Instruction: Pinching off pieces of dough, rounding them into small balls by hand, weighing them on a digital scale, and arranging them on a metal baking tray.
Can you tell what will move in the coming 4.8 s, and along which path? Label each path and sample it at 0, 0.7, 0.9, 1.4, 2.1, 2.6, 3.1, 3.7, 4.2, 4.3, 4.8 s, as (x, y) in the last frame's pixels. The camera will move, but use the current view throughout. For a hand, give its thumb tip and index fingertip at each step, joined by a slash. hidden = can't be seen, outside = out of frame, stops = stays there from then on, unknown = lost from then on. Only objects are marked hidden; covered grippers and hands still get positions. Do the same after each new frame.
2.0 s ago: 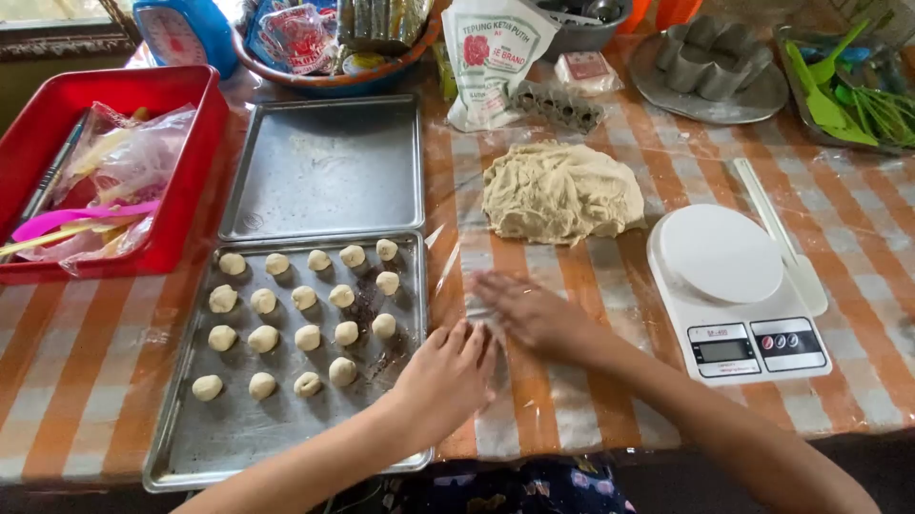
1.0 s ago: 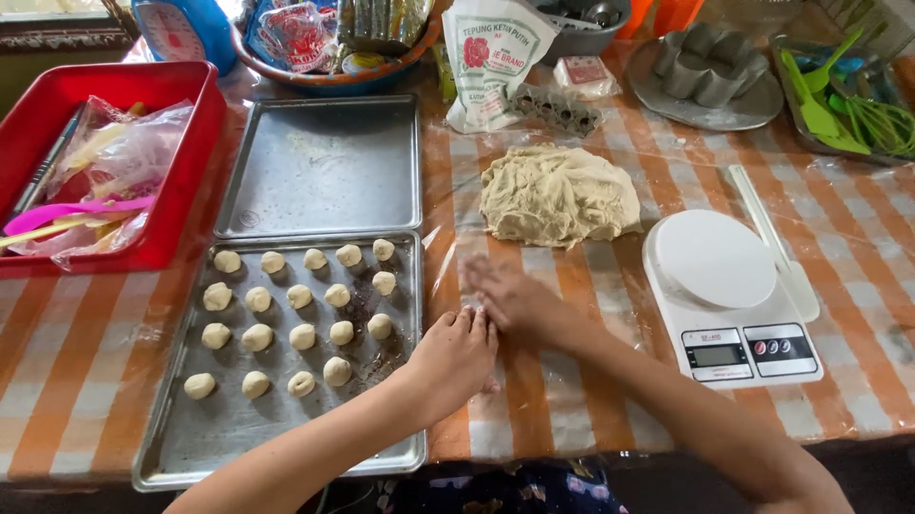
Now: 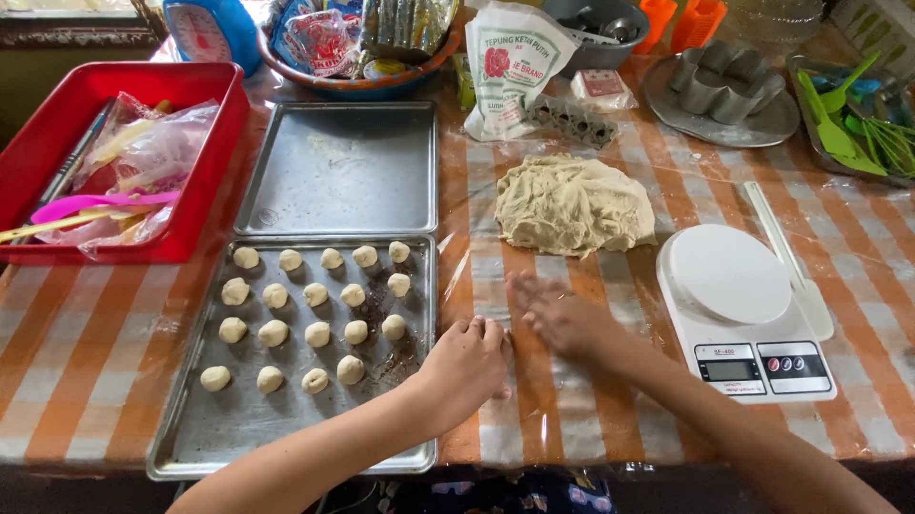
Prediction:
left hand: (500, 399)/(493, 343) (501, 398)/(484, 351) (496, 391)/(490, 344) (502, 390)/(488, 350) (499, 382)/(496, 341) (491, 375)/(485, 360) (481, 372)/(492, 343) (480, 371)/(493, 346) (474, 367)/(487, 352) (478, 379)/(488, 370) (473, 380)/(480, 374)
right hand: (527, 314)/(508, 279) (476, 306)/(462, 272) (509, 310)/(498, 272) (501, 285)/(490, 248) (486, 326)/(474, 287) (501, 319)/(491, 276) (494, 304)/(492, 261) (479, 285)/(475, 245) (467, 290)/(464, 246) (463, 319)/(455, 271) (460, 320)/(445, 277)

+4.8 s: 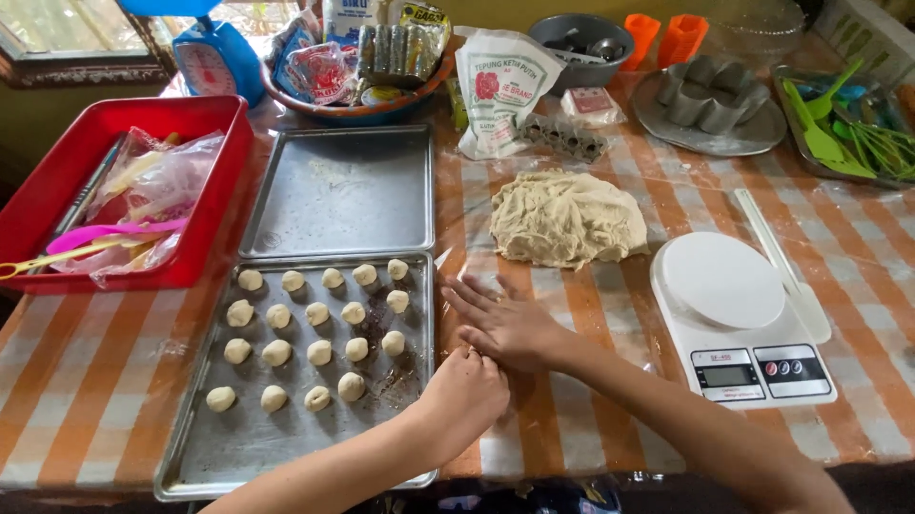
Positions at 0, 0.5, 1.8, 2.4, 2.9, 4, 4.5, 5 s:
left hand: (473, 392)/(480, 386) (477, 386)/(487, 365) (480, 389)/(488, 377) (475, 380)/(479, 378) (482, 381)/(491, 359) (479, 384)/(496, 353) (474, 380)/(481, 374) (473, 385)/(481, 382)
right hand: (458, 332)/(442, 290) (467, 331)/(455, 288) (453, 332)/(443, 284) (479, 315)/(476, 265) (481, 302)/(481, 249) (477, 299)/(452, 290) (493, 324)/(471, 293) (487, 324)/(469, 287)

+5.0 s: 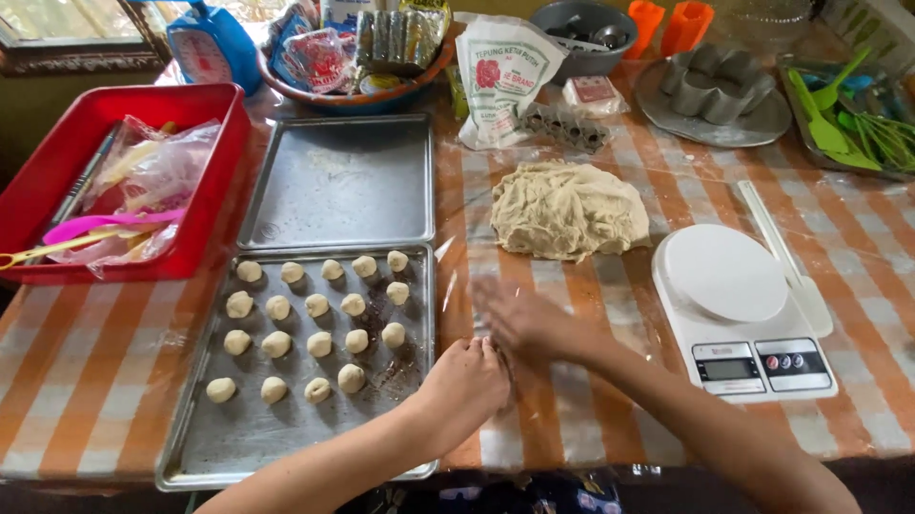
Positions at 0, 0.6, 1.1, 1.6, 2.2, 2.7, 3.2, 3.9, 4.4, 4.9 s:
white plastic spatula: (786, 260) (786, 260) (786, 260) (786, 260) (786, 260) (786, 260) (786, 260) (776, 257) (746, 160) (581, 163)
left hand: (472, 378)/(480, 375) (476, 381)/(482, 370) (493, 324)/(479, 304) (496, 326)/(514, 299) (397, 384)/(399, 374) (326, 401)/(363, 376) (398, 373)/(412, 348) (492, 249)/(506, 242) (493, 250)/(514, 222) (519, 248)/(514, 243)
right hand: (486, 317)/(468, 280) (519, 344)/(499, 322) (576, 349)/(559, 330) (520, 317)/(484, 284) (530, 309)/(503, 298) (535, 309)/(510, 298) (609, 250)/(588, 232) (770, 261)/(778, 265) (712, 160)/(714, 170) (546, 189)/(548, 191)

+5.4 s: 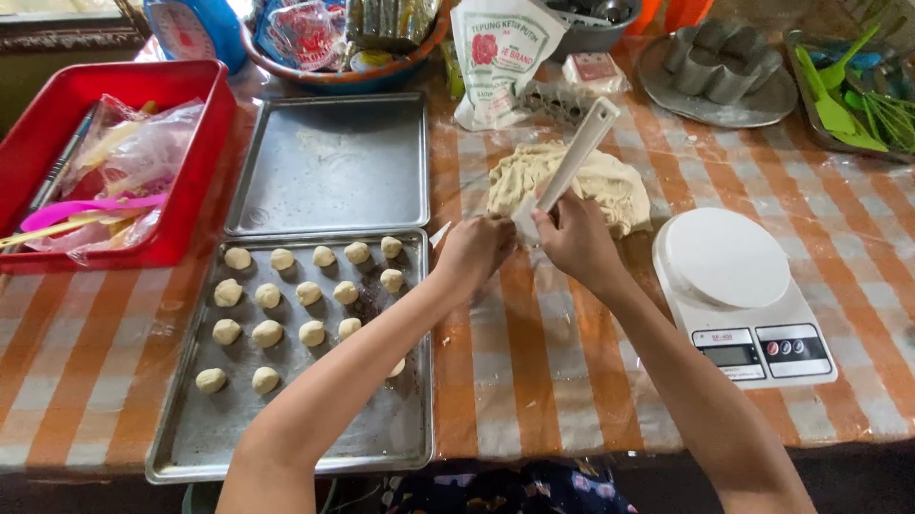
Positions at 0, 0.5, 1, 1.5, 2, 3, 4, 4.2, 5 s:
white plastic spatula: (566, 171) (576, 164) (585, 171) (566, 166) (565, 168) (560, 184) (538, 305) stops
small rough dough piece: hidden hidden hidden hidden hidden (506, 238) (637, 270) (719, 230) (721, 242)
left hand: (511, 241)/(506, 235) (511, 244)/(494, 228) (505, 245)/(501, 243) (506, 254)/(504, 250) (489, 252)/(491, 242) (511, 242)/(508, 245) (562, 322)/(558, 300) (539, 360)/(548, 335) (476, 362)/(474, 350)
right hand: (539, 212)/(540, 204) (537, 212)/(552, 216) (551, 217)/(555, 215) (544, 218)/(545, 215) (520, 209)/(519, 203) (564, 240)/(547, 202) (635, 275)/(633, 248) (714, 233)/(731, 225) (580, 354)/(581, 364)

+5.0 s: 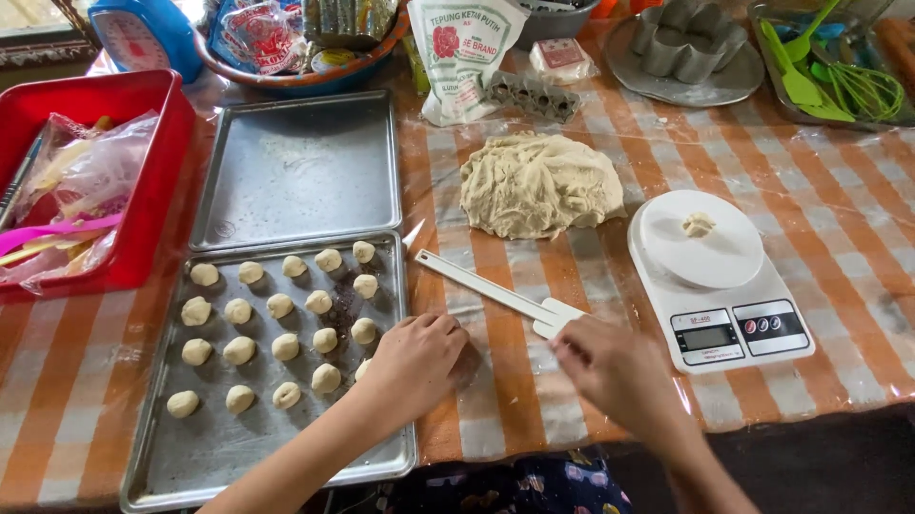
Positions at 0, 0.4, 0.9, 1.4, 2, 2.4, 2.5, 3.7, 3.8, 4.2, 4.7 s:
right hand: (560, 349)/(561, 359) (562, 340)/(560, 342) (808, 365)/(775, 329) (778, 372)/(748, 327) (804, 371)/(778, 325) (802, 371)/(774, 326) (803, 370)/(774, 326) (812, 361)/(772, 349) (758, 368)/(730, 363) (565, 379)/(545, 379) (727, 258)/(711, 221)

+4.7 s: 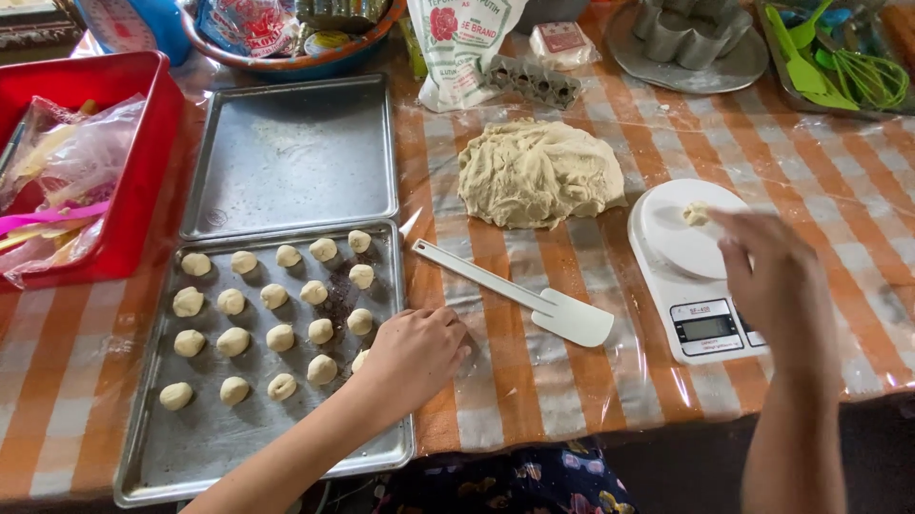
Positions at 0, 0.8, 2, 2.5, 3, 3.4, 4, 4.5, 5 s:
white plastic spatula: (516, 293) (516, 293) (516, 293) (516, 293) (516, 293) (516, 293) (497, 232) (513, 141) (487, 120)
small rough dough piece: (695, 214) (695, 214) (695, 214) (636, 236) (582, 256) (542, 271) stops
left hand: (464, 345)/(452, 345) (466, 345)/(455, 342) (464, 344)/(450, 345) (467, 346)/(454, 344) (468, 317)/(457, 319) (464, 224)/(465, 223) (438, 176)/(436, 188) (488, 222)/(486, 218) (478, 222)/(482, 218)
right hand: (729, 248)/(713, 209) (704, 227)/(689, 202) (830, 268)/(787, 268) (701, 235)/(687, 215) (563, 272)/(550, 253) (546, 263)/(542, 255) (535, 265)/(519, 241) (481, 164)/(488, 158) (471, 185)/(469, 171)

